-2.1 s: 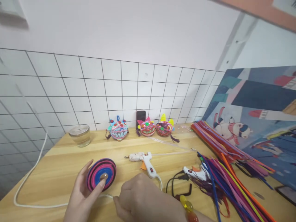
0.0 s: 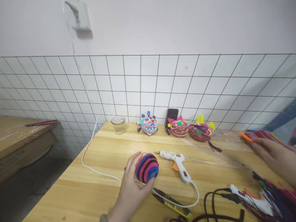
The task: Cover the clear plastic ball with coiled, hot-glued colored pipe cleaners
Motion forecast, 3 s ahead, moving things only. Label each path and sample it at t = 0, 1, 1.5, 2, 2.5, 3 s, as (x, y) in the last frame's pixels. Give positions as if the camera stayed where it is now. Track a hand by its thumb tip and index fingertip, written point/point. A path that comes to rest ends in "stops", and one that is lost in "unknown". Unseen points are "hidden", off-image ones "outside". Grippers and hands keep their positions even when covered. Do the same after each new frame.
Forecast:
ball wrapped in pink, blue and black pipe cleaners: (147, 168) (143, 164) (140, 161) (137, 159) stops
orange pipe cleaner: (248, 139) (154, 175) (152, 198) (150, 220) stops
white hot glue gun with orange trigger: (177, 160) (177, 160) (177, 160) (177, 159) (172, 157) (184, 143)
left hand: (149, 175)/(143, 154) (142, 166)/(138, 152) (141, 160)/(134, 151) (136, 157)/(133, 151) (133, 160)/(132, 150) (141, 164)/(129, 149)
right hand: (247, 141)/(249, 145) (166, 181)/(159, 180) unknown

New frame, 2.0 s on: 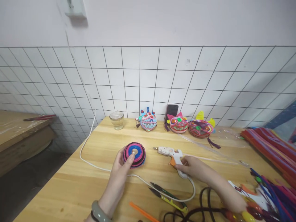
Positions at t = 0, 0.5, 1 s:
white hot glue gun with orange trigger: (175, 155) (170, 153) (183, 139)
left hand: (133, 153)/(131, 146) (130, 156)/(130, 146) (138, 160)/(126, 145)
right hand: (177, 164)/(184, 171) (173, 157)/(180, 167) (179, 152)/(184, 159)

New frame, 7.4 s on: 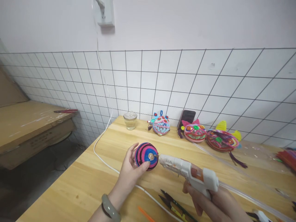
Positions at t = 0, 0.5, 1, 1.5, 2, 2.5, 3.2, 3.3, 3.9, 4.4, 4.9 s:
ball wrapped in pink, blue and black pipe cleaners: (147, 157) (147, 157) (146, 157) (142, 154) (142, 153) (147, 157) (158, 170) (158, 171) (160, 172) (159, 174) (160, 176)
orange pipe cleaner: (148, 216) (148, 216) (148, 216) (148, 216) (148, 216) (149, 218) (204, 202) (203, 202) (206, 198) (206, 198) (225, 206)
white hot glue gun with orange trigger: hidden (194, 174) (197, 168) (191, 163) (192, 165) stops
left hand: (149, 160)/(139, 144) (149, 160)/(141, 147) (145, 156)/(143, 145) (137, 150)/(138, 144) (138, 150)/(139, 145) (144, 155)/(142, 147) (155, 168)/(153, 154) (156, 168)/(154, 154) (161, 173)/(157, 156) (162, 174)/(158, 159) (163, 175)/(160, 161)

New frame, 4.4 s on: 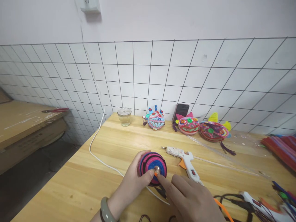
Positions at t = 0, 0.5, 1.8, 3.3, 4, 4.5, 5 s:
ball wrapped in pink, blue and black pipe cleaners: (153, 168) (154, 170) (154, 175) (158, 181) (159, 186) (160, 189) (162, 186)
orange pipe cleaner: (194, 191) (213, 198) (210, 195) (217, 193) (211, 185) (212, 186) (223, 192)
left hand: (156, 168)/(152, 153) (157, 169)/(154, 155) (160, 173)/(157, 161) (166, 191)/(163, 169) (164, 198)/(164, 174) (166, 201)/(167, 177) (162, 181)/(161, 167)
right hand: (173, 192)/(159, 177) (172, 197)/(160, 178) (169, 193)/(160, 186) (174, 195)/(171, 200) (172, 187)/(170, 194) (172, 190)/(171, 199) (173, 186)/(173, 194)

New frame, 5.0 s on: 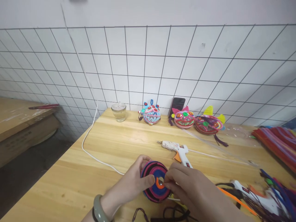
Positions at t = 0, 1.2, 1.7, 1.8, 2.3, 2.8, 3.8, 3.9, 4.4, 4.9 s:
ball wrapped in pink, blue and black pipe cleaners: (156, 181) (155, 175) (154, 173) (154, 173) (155, 172) (152, 170) (141, 159) (140, 158) (139, 154) (137, 151)
orange pipe cleaner: (219, 189) (225, 199) (222, 199) (219, 199) (223, 205) (177, 183) (171, 172) (175, 174) (185, 181) (184, 177)
left hand: (156, 177)/(156, 162) (160, 175)/(152, 151) (158, 168)/(157, 159) (156, 168)/(157, 161) (158, 170)/(160, 159) (159, 174)/(156, 157) (146, 159)/(140, 146) (145, 158)/(140, 146) (143, 155)/(138, 141) (140, 156)/(134, 138)
right hand: (167, 181)/(167, 188) (167, 177)/(165, 182) (165, 178)/(164, 184) (164, 179)/(163, 185) (166, 177)/(163, 181) (163, 181)/(158, 180) (176, 169)/(170, 163) (179, 166)/(173, 163) (182, 157)/(192, 167) unknown

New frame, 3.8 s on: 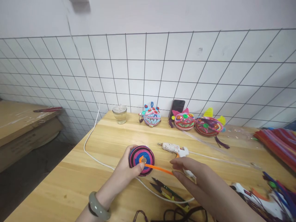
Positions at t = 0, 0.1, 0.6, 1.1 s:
ball wrapped in pink, blue and black pipe cleaners: (142, 160) (141, 160) (140, 155) (137, 153)
orange pipe cleaner: (171, 173) (175, 175) (184, 182) (183, 178)
left hand: (146, 161)/(140, 148) (145, 160)/(140, 148) (143, 157)/(139, 143) (140, 157)/(135, 140)
right hand: (176, 170)/(170, 165) (179, 167)/(173, 165) (183, 159)/(193, 170) unknown

